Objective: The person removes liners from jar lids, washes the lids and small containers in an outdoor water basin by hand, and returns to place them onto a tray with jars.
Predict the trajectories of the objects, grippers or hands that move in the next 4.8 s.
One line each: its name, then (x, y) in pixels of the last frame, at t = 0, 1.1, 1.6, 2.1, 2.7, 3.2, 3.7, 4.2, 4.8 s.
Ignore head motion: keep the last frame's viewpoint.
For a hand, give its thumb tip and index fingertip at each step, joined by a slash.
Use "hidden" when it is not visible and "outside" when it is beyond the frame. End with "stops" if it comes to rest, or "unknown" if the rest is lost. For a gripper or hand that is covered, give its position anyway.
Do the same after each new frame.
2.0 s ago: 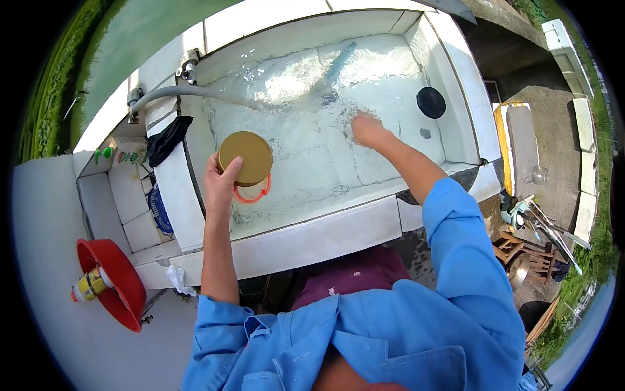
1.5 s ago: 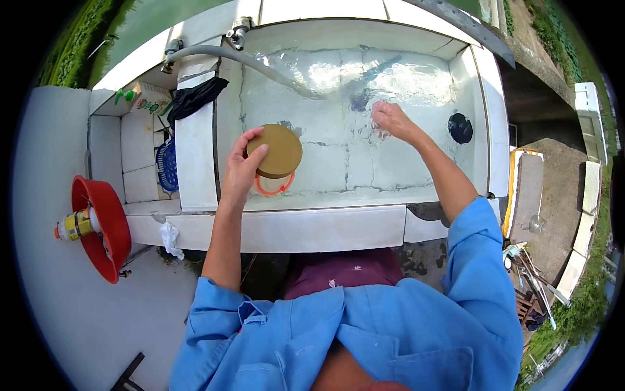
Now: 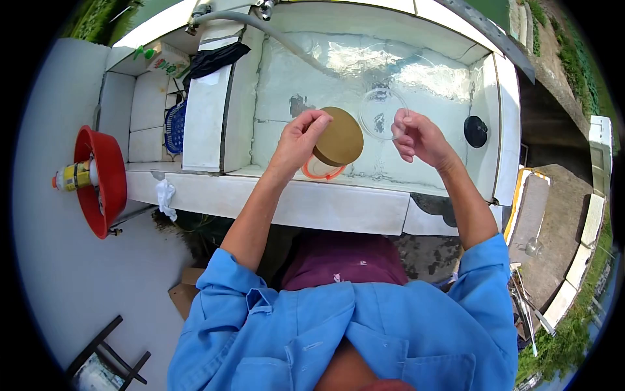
gold jar lid: (336, 136) (279, 126) (288, 125) (295, 136) (319, 135) (346, 140) (345, 141) (317, 132) (300, 131)
clear lid with orange rim and handle: (323, 164) (273, 147) (285, 147) (291, 158) (308, 160) (329, 160) (331, 162) (301, 153) (288, 155)
clear plastic lid liner: (382, 113) (265, 116) (274, 113) (281, 123) (310, 119) (348, 123) (345, 121) (308, 122) (285, 121)
clear plastic lid liner: hidden hidden hidden hidden (430, 133) (412, 125) (360, 127) (308, 122) (285, 121)
black jar lid: (476, 131) (476, 131) (476, 131) (476, 131) (476, 131) (476, 131) (476, 131) (458, 123) (437, 114)
left hand: (325, 119)/(331, 120) (257, 121)/(254, 125) (263, 116)/(263, 115) (270, 125)/(271, 124) (299, 121)/(299, 122) (343, 126)/(340, 124) (342, 126)/(341, 124) (308, 121)/(302, 125) (278, 124)/(269, 135)
right hand: (406, 116)/(407, 128) (358, 78)/(379, 72) (410, 119)/(415, 103) (445, 172)/(448, 162) (439, 125)/(437, 130) (433, 116)/(422, 117) (380, 114)/(367, 118) (450, 148)/(457, 133) (453, 104)/(429, 110)

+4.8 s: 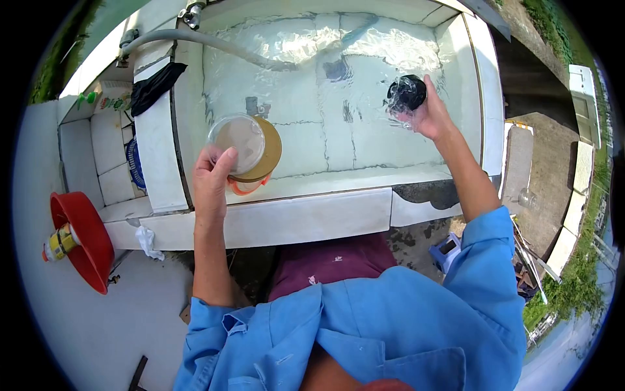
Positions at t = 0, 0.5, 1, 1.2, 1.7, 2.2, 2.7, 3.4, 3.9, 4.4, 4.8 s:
gold jar lid: (255, 150) (267, 146) (273, 145) (282, 144) (285, 148) (296, 142) (293, 142) (295, 132) (296, 125) (299, 124) (286, 119)
clear lid with orange rim and handle: (249, 180) (258, 177) (262, 176) (268, 176) (272, 178) (283, 167) (285, 165) (286, 153) (286, 144) (291, 147) (272, 140)
clear plastic lid liner: (236, 144) (250, 138) (259, 136) (268, 135) (271, 138) (291, 124) (288, 121) (289, 111) (289, 104) (287, 98) (281, 97)
clear plastic lid liner: (236, 144) (250, 138) (259, 136) (268, 135) (271, 138) (291, 124) (288, 121) (289, 111) (289, 104) (287, 98) (281, 97)
black jar lid: (407, 93) (367, 78) (391, 82) (403, 95) (378, 113) (331, 112) (323, 129) (351, 108) (397, 83) (413, 124) (471, 176)
left hand: (230, 150)/(223, 163) (246, 143)/(236, 158) (255, 145)/(250, 154) (266, 142)/(254, 152) (267, 142)/(258, 154) (295, 129)/(291, 127) (295, 126)/(290, 124) (288, 141)/(287, 129) (285, 96)/(286, 100) (275, 92)/(286, 88) (274, 91)/(278, 86)
right hand: (423, 76)/(397, 86) (363, 90)/(380, 66) (418, 93)/(384, 54) (433, 103)/(393, 63) (386, 109)/(385, 94) (333, 99)/(330, 97) (316, 125)/(316, 118) (354, 100)/(357, 92) (366, 72)/(364, 52) (391, 111)/(394, 85) (461, 156)/(475, 141)

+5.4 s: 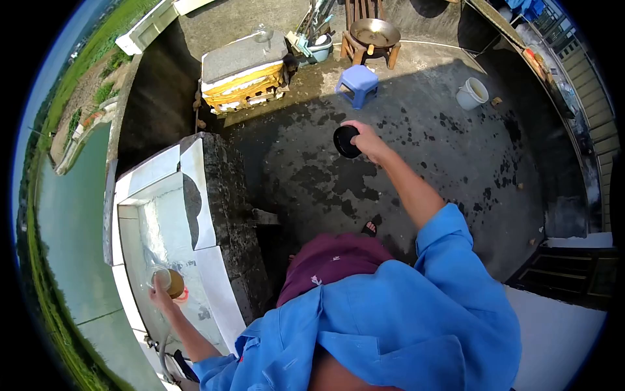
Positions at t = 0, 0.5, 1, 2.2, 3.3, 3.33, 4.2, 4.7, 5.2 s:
gold jar lid: (173, 283) (245, 168) (334, 72) (492, 66) (535, 61) (534, 61) (550, 66) (563, 82) (562, 72)
clear lid with orange rim and handle: (181, 292) (257, 175) (343, 81) (497, 72) (538, 67) (537, 66) (551, 71) (565, 86) (577, 102)
clear plastic lid liner: (161, 280) (240, 153) (338, 55) (496, 59) (538, 56) (537, 55) (552, 60) (565, 75) (565, 68)
clear plastic lid liner: (161, 280) (240, 153) (338, 55) (496, 59) (538, 56) (537, 55) (552, 60) (565, 75) (565, 68)
black jar lid: (347, 141) (469, 218) (492, 231) (538, 190) (566, 82) (565, 83) stops
left hand: (155, 277)/(156, 278) (154, 229)/(147, 231) (342, 49)/(335, 56) (497, 57)/(495, 60) (538, 54)/(537, 56) (538, 53)/(537, 55) (551, 55)/(551, 58) (564, 71)/(565, 75) (565, 66)/(564, 67)
right hand: (352, 140)/(342, 123) (476, 217)/(475, 209) (497, 228)/(499, 225) (542, 187)/(542, 188) (570, 86)/(569, 82) (569, 85)/(567, 82) (566, 75)/(564, 76) (571, 84)/(569, 83) (583, 102)/(582, 101)

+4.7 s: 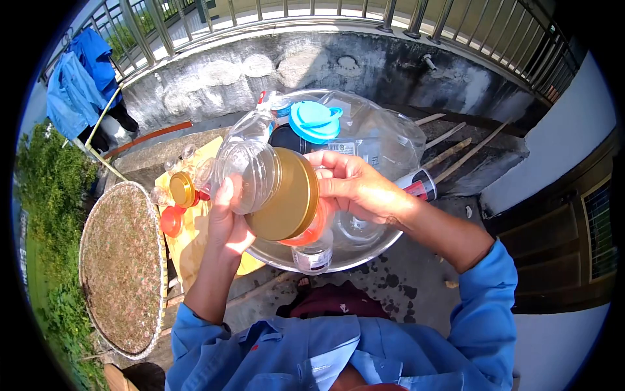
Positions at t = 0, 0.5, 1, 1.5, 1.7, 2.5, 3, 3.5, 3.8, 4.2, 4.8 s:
gold jar lid: (281, 195) (222, 129) (271, 139) (276, 138) stops
clear lid with orange rim and handle: (308, 223) (381, 116) (395, 158) (398, 176) (394, 142) (362, 116) (365, 115) (364, 109) (397, 108) (396, 167) (389, 172)
clear plastic lid liner: (246, 176) (208, 104) (274, 112) (275, 101) (256, 94) (205, 126) (215, 153) (185, 219) (180, 242) (206, 235) (223, 240)
clear plastic lid liner: (246, 176) (207, 105) (270, 113) (271, 102) (253, 95) (202, 128) (212, 155) (186, 220) (183, 243) (210, 236) (226, 241)
left hand: (223, 180)/(245, 170) (191, 105)/(201, 102) (256, 104)/(268, 100) (256, 100)/(268, 97) (240, 92)/(244, 93) (185, 127)/(191, 127) (189, 157)/(208, 144) (171, 230)/(182, 205) (168, 250)/(177, 230) (194, 243)/(204, 221) (212, 247)/(223, 229)
right hand: (312, 186)/(298, 170) (409, 91)/(393, 89) (415, 130)/(404, 123) (421, 145)/(411, 139) (423, 117)/(413, 113) (375, 133)/(390, 145) (383, 106)/(385, 91) (368, 126)/(365, 100) (408, 107)/(401, 96) (385, 184)/(409, 155) (379, 194)/(402, 163)

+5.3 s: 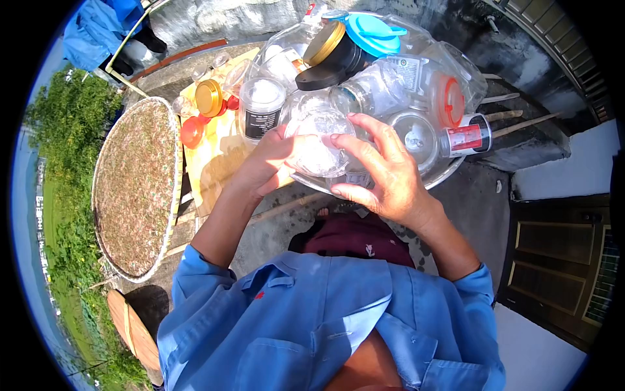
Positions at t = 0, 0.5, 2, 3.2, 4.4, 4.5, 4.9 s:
clear plastic lid liner: (317, 143) (305, 137) (304, 68) (280, 75) hidden hidden hidden
clear plastic lid liner: (322, 144) (359, 146) (355, 151) (355, 151) hidden hidden hidden
left hand: (312, 140)/(323, 124) (279, 120)/(299, 132) (285, 60)/(289, 48) (276, 249)/(274, 254) (432, 256)/(429, 253) (453, 257)/(449, 254) (495, 245)/(491, 242)
right hand: (345, 183)/(348, 140) (365, 177)/(382, 143) (438, 180)/(440, 169) (423, 276)/(424, 273) (482, 330)/(481, 327) (465, 340)/(466, 337) (528, 300)/(528, 298)

